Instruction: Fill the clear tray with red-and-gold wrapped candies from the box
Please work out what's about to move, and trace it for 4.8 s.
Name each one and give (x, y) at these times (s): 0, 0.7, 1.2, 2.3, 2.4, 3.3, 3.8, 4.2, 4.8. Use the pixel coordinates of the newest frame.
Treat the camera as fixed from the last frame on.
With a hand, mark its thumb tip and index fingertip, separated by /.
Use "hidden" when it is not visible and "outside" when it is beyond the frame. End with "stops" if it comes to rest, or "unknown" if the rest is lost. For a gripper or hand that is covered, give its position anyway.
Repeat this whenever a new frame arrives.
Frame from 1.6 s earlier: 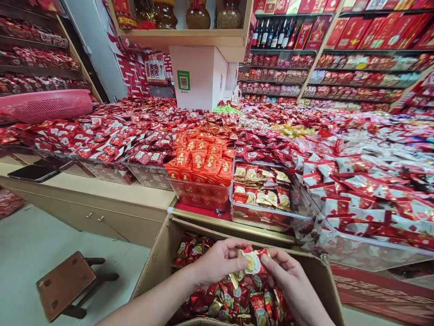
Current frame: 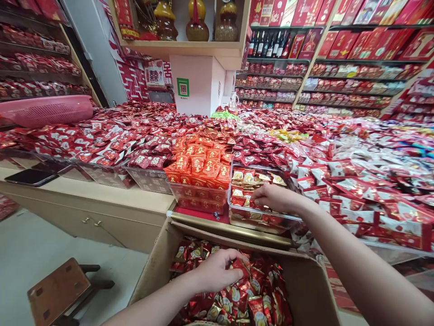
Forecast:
red-and-gold wrapped candy: (240, 267) (242, 268) (242, 270) (240, 270) (240, 271) (244, 266) (241, 256) (266, 193) (260, 202)
left hand: (244, 274)/(250, 264) (241, 275)/(249, 267) (242, 278)/(249, 270) (243, 282)/(250, 275) (242, 282)/(250, 275) (248, 276)/(249, 260) (245, 264)/(242, 238) (245, 258)/(243, 250) (245, 264)/(244, 259)
right hand: (258, 201)/(256, 207) (254, 204)/(251, 208) (256, 205)/(256, 210) (256, 198)/(251, 199) (255, 202)/(250, 203) (254, 202)/(253, 205) (248, 246)/(249, 251) (273, 193)/(269, 193) (260, 203)/(259, 207)

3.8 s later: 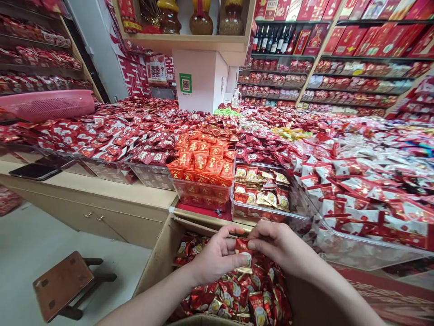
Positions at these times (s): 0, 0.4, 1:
red-and-gold wrapped candy: (243, 252) (269, 190) (262, 199)
left hand: (248, 260)/(244, 235) (247, 254)/(245, 247) (247, 261)/(246, 255)
right hand: (251, 243)/(251, 248) (276, 190)/(272, 191) (262, 201)/(261, 205)

